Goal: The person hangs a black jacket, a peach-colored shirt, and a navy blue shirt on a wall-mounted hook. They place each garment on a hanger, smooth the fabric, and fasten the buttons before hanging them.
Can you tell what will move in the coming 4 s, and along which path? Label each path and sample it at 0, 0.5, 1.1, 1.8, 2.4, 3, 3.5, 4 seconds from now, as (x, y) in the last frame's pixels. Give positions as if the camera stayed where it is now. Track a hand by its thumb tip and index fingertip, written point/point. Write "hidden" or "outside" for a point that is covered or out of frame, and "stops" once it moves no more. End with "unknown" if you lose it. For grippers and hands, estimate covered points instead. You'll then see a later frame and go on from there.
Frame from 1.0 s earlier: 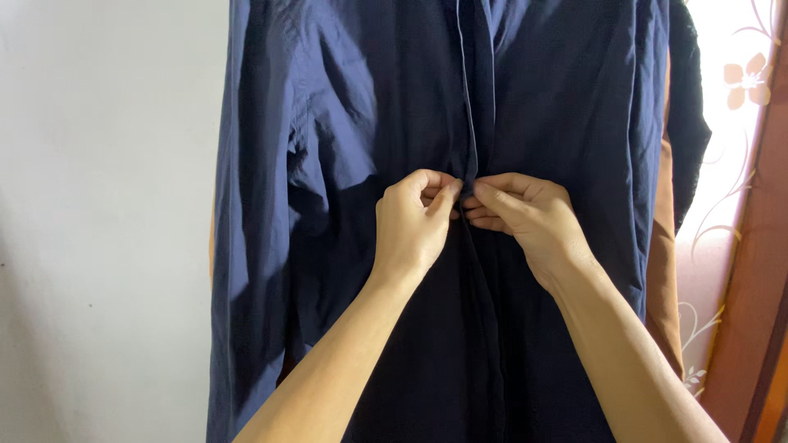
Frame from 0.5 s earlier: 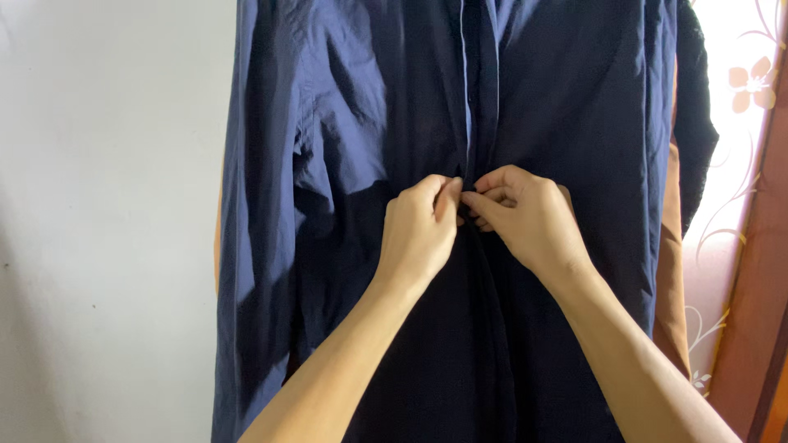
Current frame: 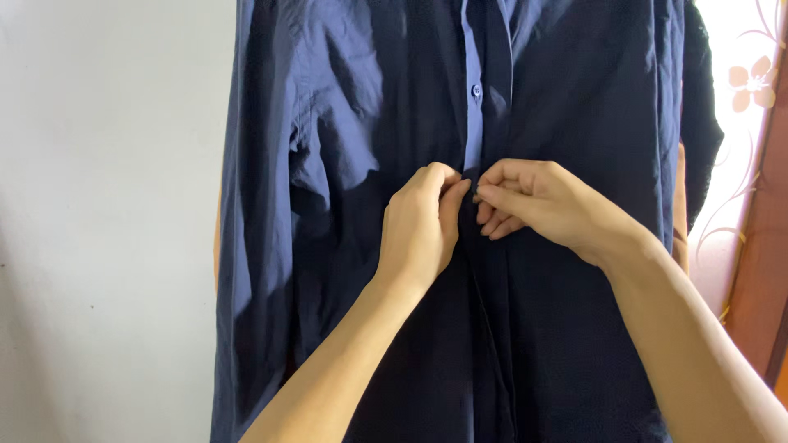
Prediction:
navy blue shirt: (461, 192) (449, 175) (450, 172) (473, 181) (467, 181) (469, 185) stops
left hand: (464, 178)/(457, 180) (459, 247)/(454, 231) (447, 238)/(428, 235) (471, 251)/(463, 248) (481, 255)/(477, 259) stops
right hand: (483, 184)/(477, 197) (495, 252)/(503, 247) (482, 252)/(495, 256) (484, 258)/(491, 254) (497, 258)/(500, 254) (508, 258)/(491, 262) (491, 262)/(497, 261) (495, 258)/(486, 273)

